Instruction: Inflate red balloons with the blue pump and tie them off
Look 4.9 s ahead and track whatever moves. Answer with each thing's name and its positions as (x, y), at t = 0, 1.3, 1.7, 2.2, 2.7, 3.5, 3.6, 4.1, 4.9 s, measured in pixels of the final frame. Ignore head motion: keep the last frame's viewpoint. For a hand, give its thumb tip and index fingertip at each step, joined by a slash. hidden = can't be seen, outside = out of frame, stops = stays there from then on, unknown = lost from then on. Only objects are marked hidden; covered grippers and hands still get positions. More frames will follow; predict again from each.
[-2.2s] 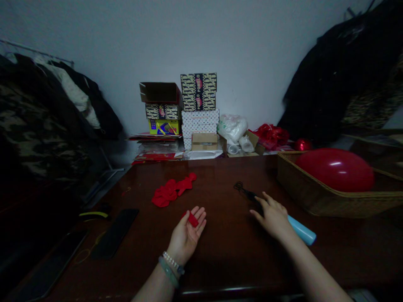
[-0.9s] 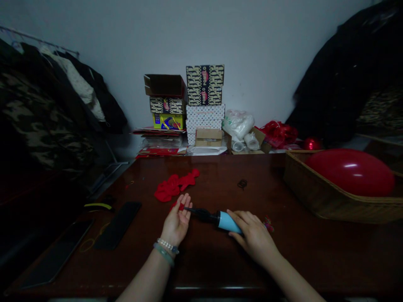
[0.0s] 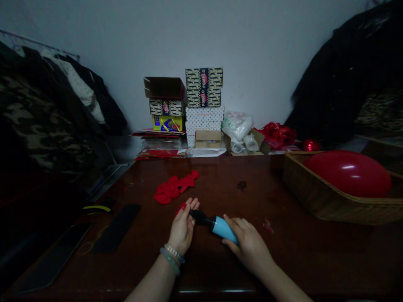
blue hand pump: (224, 229) (219, 236) (214, 240) (220, 235) (221, 236) (213, 242) (211, 243) (206, 247) (210, 254)
red balloon: (183, 206) (172, 219) (164, 225) (143, 219) (140, 218) (140, 218) (142, 218) (143, 210) (135, 208)
left hand: (190, 204)/(191, 199) (181, 203)/(189, 205) (175, 202)/(177, 218) (157, 200)/(158, 211) (160, 203)/(161, 214) (167, 206)/(168, 220) (168, 206)/(170, 221) (167, 202)/(170, 219) (162, 201)/(158, 213)
right hand: (227, 240)/(223, 216) (221, 249)/(217, 225) (216, 257)/(213, 228) (224, 247)/(220, 221) (224, 249)/(220, 224) (216, 254)/(212, 228) (214, 254)/(211, 228) (208, 265)/(207, 235) (214, 275)/(210, 246)

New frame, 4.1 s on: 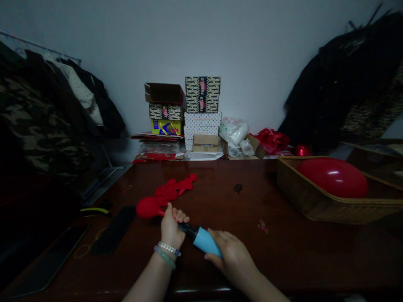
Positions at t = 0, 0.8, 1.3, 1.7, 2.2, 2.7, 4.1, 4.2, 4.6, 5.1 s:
blue hand pump: (206, 242) (210, 247) (207, 244) (204, 245) (212, 248) (211, 247) (214, 244) (214, 244) (214, 238) (208, 240)
red balloon: (149, 208) (140, 206) (152, 201) (151, 201) (135, 204) (147, 204) (133, 208) (135, 206) (132, 211) (142, 208)
left hand: (170, 201)/(173, 217) (165, 200)/(162, 211) (175, 198)/(176, 214) (174, 198)/(173, 214) (162, 198)/(159, 210) (171, 200)/(171, 213) (160, 200)/(158, 210) (160, 200)/(159, 210) (158, 201)/(158, 212) (170, 199)/(171, 216)
right hand: (208, 258)/(207, 231) (214, 265)/(209, 241) (207, 255)/(204, 240) (206, 258)/(202, 244) (217, 267)/(212, 249) (213, 259)/(209, 240) (220, 263)/(214, 240) (219, 263)/(214, 240) (218, 251)/(215, 225) (210, 255)/(208, 227)

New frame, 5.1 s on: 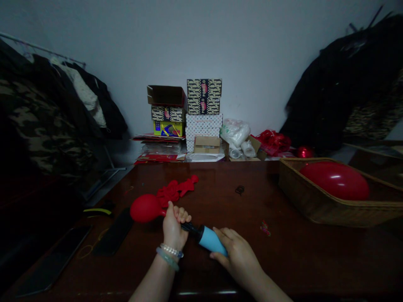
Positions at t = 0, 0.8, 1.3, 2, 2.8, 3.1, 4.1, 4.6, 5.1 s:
blue hand pump: (212, 241) (212, 239) (215, 234) (211, 238) (215, 235) (219, 235) (209, 237) (217, 234) (220, 232)
red balloon: (146, 208) (136, 208) (130, 214) (147, 210) (131, 211) (135, 214) (143, 210) (126, 215) (130, 218)
left hand: (173, 200)/(175, 217) (163, 200)/(164, 212) (158, 202)/(160, 212) (173, 202)/(177, 217) (160, 200)/(162, 211) (163, 202)/(164, 212) (172, 202)/(171, 214) (157, 203)/(156, 211) (160, 206)/(161, 214)
right hand: (214, 256)/(212, 228) (215, 254)/(213, 228) (222, 245)/(218, 224) (216, 249)/(213, 228) (221, 246)/(217, 226) (225, 244)/(220, 225) (213, 251)/(210, 229) (224, 244)/(219, 224) (226, 241)/(221, 222)

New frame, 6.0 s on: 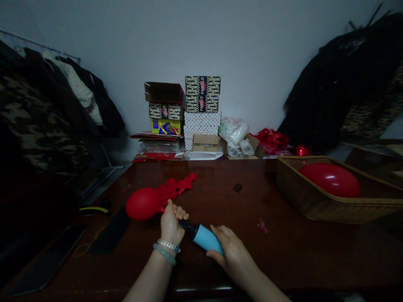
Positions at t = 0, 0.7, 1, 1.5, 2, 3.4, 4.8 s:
blue hand pump: (207, 240) (215, 238) (215, 236) (209, 239) (209, 239) (209, 236) (212, 237)
red balloon: (144, 204) (124, 206) (132, 207) (148, 201) (130, 201) (139, 202) (144, 203)
left hand: (172, 198)/(173, 213) (155, 197)/(153, 207) (162, 198)/(161, 209) (176, 197)/(176, 212) (161, 196)/(158, 207) (172, 195)/(171, 211) (176, 196)/(177, 213)
right hand: (210, 254)/(209, 229) (221, 251)/(216, 230) (219, 248)/(216, 227) (211, 253)/(210, 231) (213, 254)/(211, 230) (210, 252)/(209, 228) (213, 249)/(212, 228)

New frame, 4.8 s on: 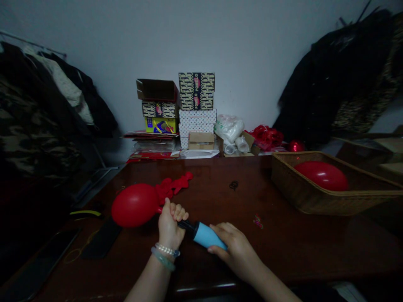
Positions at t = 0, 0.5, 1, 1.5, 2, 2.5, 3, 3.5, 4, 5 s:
red balloon: (135, 206) (127, 205) (119, 211) (128, 211) (138, 205) (119, 212) (126, 210) (135, 206) (114, 211) (133, 207)
left hand: (170, 197)/(171, 214) (163, 196)/(163, 212) (154, 199)/(152, 211) (165, 200)/(163, 212) (170, 199)/(171, 214) (155, 198)/(154, 210) (161, 200)/(160, 212) (168, 198)/(169, 214) (152, 198)/(150, 210) (167, 197)/(168, 212)
right hand: (208, 249)/(207, 227) (207, 253)/(207, 228) (216, 250)/(213, 227) (215, 250)/(212, 227) (209, 256)/(207, 232) (215, 254)/(211, 231) (215, 249)/(212, 228) (208, 253)/(207, 230) (216, 251)/(212, 230) (207, 252)/(206, 230)

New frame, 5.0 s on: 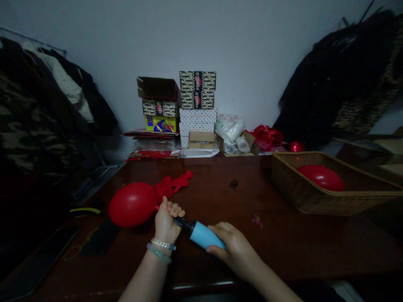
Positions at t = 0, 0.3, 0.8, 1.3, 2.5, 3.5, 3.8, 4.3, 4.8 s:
blue hand pump: (203, 237) (207, 238) (211, 237) (205, 238) (207, 239) (210, 237) (213, 235) (205, 237) (205, 236)
red balloon: (133, 205) (120, 207) (122, 210) (136, 203) (130, 202) (109, 212) (113, 213) (131, 206) (120, 203)
left hand: (167, 195)/(168, 211) (158, 196)/(156, 209) (159, 197)/(157, 209) (170, 196)/(171, 212) (165, 196)/(163, 210) (150, 196)/(148, 209) (153, 197)/(152, 209) (168, 197)/(169, 212) (159, 196)/(158, 209)
right hand: (206, 250)/(205, 229) (212, 250)/(210, 229) (215, 247)/(212, 227) (208, 249)/(206, 230) (210, 248)/(208, 230) (216, 248)/(211, 229) (216, 244)/(213, 226) (209, 246)/(206, 229) (209, 247)/(207, 227)

